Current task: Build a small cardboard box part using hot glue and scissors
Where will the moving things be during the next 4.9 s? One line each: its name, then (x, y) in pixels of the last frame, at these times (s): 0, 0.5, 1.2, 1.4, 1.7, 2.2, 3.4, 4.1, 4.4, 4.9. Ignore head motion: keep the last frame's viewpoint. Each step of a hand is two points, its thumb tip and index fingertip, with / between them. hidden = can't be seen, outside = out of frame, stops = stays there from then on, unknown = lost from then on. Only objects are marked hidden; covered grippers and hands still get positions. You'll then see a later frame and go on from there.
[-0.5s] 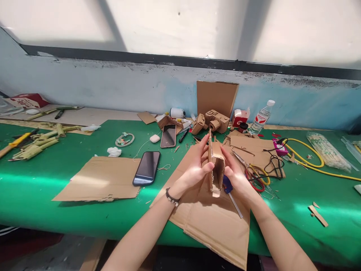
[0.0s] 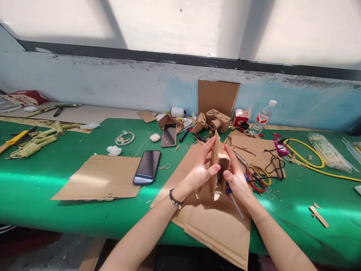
folded cardboard box piece: (219, 163) (219, 150) (208, 152) (198, 147) (204, 153) (212, 160) (199, 147) (207, 154) (213, 160) (214, 151)
left hand: (220, 166)/(216, 140) (224, 170)/(222, 148) (194, 138)/(198, 143) (183, 134)/(193, 140) (189, 138)/(195, 138) (200, 143)/(202, 141) (183, 134)/(188, 132) (196, 142)/(197, 143) (206, 155)/(204, 143) (201, 146)/(199, 140)
right hand: (224, 171)/(223, 146) (215, 168)/(226, 143) (245, 151)/(245, 143) (258, 147)/(256, 143) (238, 155)/(236, 147) (229, 164)/(220, 156) (243, 153)/(241, 146) (249, 156)/(244, 150) (231, 151)/(229, 151) (232, 161)/(228, 153)

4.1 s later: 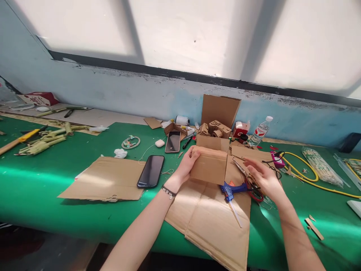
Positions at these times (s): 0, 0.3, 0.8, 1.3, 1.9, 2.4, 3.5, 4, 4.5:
folded cardboard box piece: (210, 161) (215, 167) (216, 158) (210, 166) (209, 166) (211, 167) (223, 157) stops
left hand: (200, 149)/(200, 150) (210, 161)/(207, 150) (205, 153)/(203, 148) (200, 149)/(196, 159) (206, 155)/(203, 158) (208, 155)/(206, 158) (203, 150)/(202, 153) (187, 140)/(194, 143) (200, 149)/(200, 143)
right hand: (248, 165)/(243, 159) (232, 159)/(229, 159) (232, 168)/(229, 161) (220, 175)/(215, 164) (219, 175)/(214, 162) (220, 175)/(214, 162) (246, 155)/(243, 163) (246, 154)/(242, 158) (239, 161)/(237, 159)

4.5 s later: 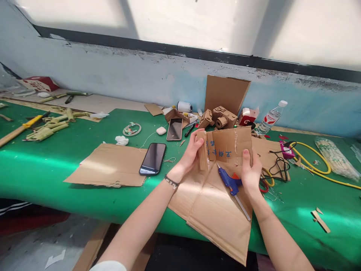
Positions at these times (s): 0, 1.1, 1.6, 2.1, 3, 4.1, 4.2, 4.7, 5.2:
folded cardboard box piece: (225, 147) (214, 149) (214, 148) (215, 149) (221, 145) (214, 138) (214, 137) (215, 138) (209, 132)
red and yellow handled scissors: (265, 178) (265, 178) (265, 178) (265, 178) (265, 178) (265, 178) (265, 178) (261, 167) (298, 139)
right hand: (245, 151)/(243, 149) (221, 162)/(219, 149) stops

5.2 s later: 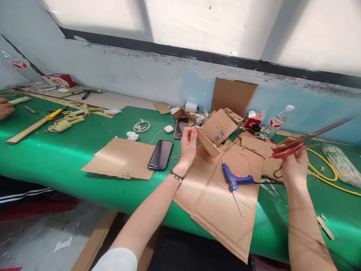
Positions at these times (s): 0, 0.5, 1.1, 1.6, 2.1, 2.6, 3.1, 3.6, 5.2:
folded cardboard box piece: (215, 132) (221, 132) (230, 132) (233, 139) (229, 129) (234, 147) (231, 126) (226, 125) (224, 128)
red and yellow handled scissors: (302, 141) (250, 148) (300, 147) (264, 149) (242, 161) (250, 157) (247, 159) (239, 162) (236, 164)
left hand: (195, 130)/(197, 133) (211, 124)/(207, 130) (225, 113)/(218, 122) (238, 121)/(226, 127) (225, 107)/(213, 116) (246, 127)/(234, 134) (221, 104)/(212, 116) (217, 102)/(209, 115) (222, 104)/(213, 116)
right hand: (283, 145)/(287, 140) (247, 154)/(245, 153) (275, 147)/(278, 151) (256, 157)/(243, 154) (237, 172)/(227, 170) (245, 168)/(234, 166) (242, 169)/(230, 169) (234, 174)/(226, 175) (230, 171)/(224, 176)

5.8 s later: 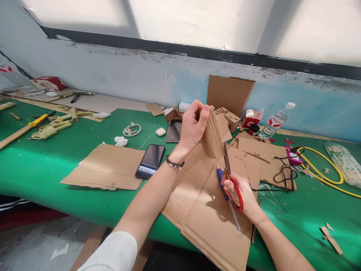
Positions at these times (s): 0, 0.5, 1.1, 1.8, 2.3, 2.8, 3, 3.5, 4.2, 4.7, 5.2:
folded cardboard box piece: (215, 133) (217, 137) (216, 137) (221, 141) (226, 148) (221, 139) (219, 140) (213, 154) (210, 154) (213, 161) (213, 153)
red and yellow handled scissors: (229, 175) (230, 174) (230, 174) (232, 173) (238, 171) (233, 177) (252, 166) (261, 172) (271, 146) (271, 139) (294, 161)
left hand: (211, 105)/(203, 118) (215, 109)/(207, 120) (215, 109)/(206, 121) (222, 113)/(212, 124) (231, 120)/(220, 130) (218, 110)/(209, 122) (220, 111)/(207, 124) (242, 144)/(239, 135) (240, 137)/(236, 139) (244, 143)/(243, 142) (234, 130)/(231, 129)
right hand: (222, 179)/(224, 188) (223, 179)/(221, 184) (223, 178)/(226, 187) (225, 178)/(225, 185) (231, 175)/(230, 184) (229, 184)/(220, 176) (255, 173)/(229, 173) (283, 175)/(242, 192) (257, 155)/(244, 154) (241, 141)/(239, 147) (282, 150)/(288, 157)

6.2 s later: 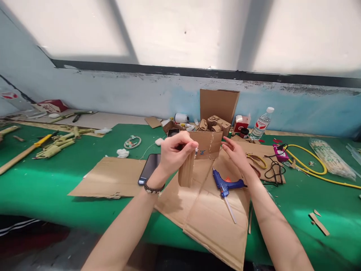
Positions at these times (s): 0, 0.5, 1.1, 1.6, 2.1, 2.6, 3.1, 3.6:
folded cardboard box piece: (199, 152) (219, 143) (216, 147) (210, 151) (211, 153) (210, 153) (210, 154) (213, 153)
left hand: (196, 142)/(190, 149) (210, 143)/(197, 124) (218, 155)/(205, 133) (209, 147)/(204, 141) (209, 151)/(202, 150) (209, 149)/(204, 148) (206, 145)/(205, 149) (211, 148)/(207, 132)
right hand: (221, 144)/(222, 138) (236, 148)/(234, 145) (223, 160)/(222, 154) (217, 163)/(215, 152) (217, 161)/(215, 151) (215, 162)/(213, 152) (215, 162)/(212, 154) (215, 158)/(213, 154)

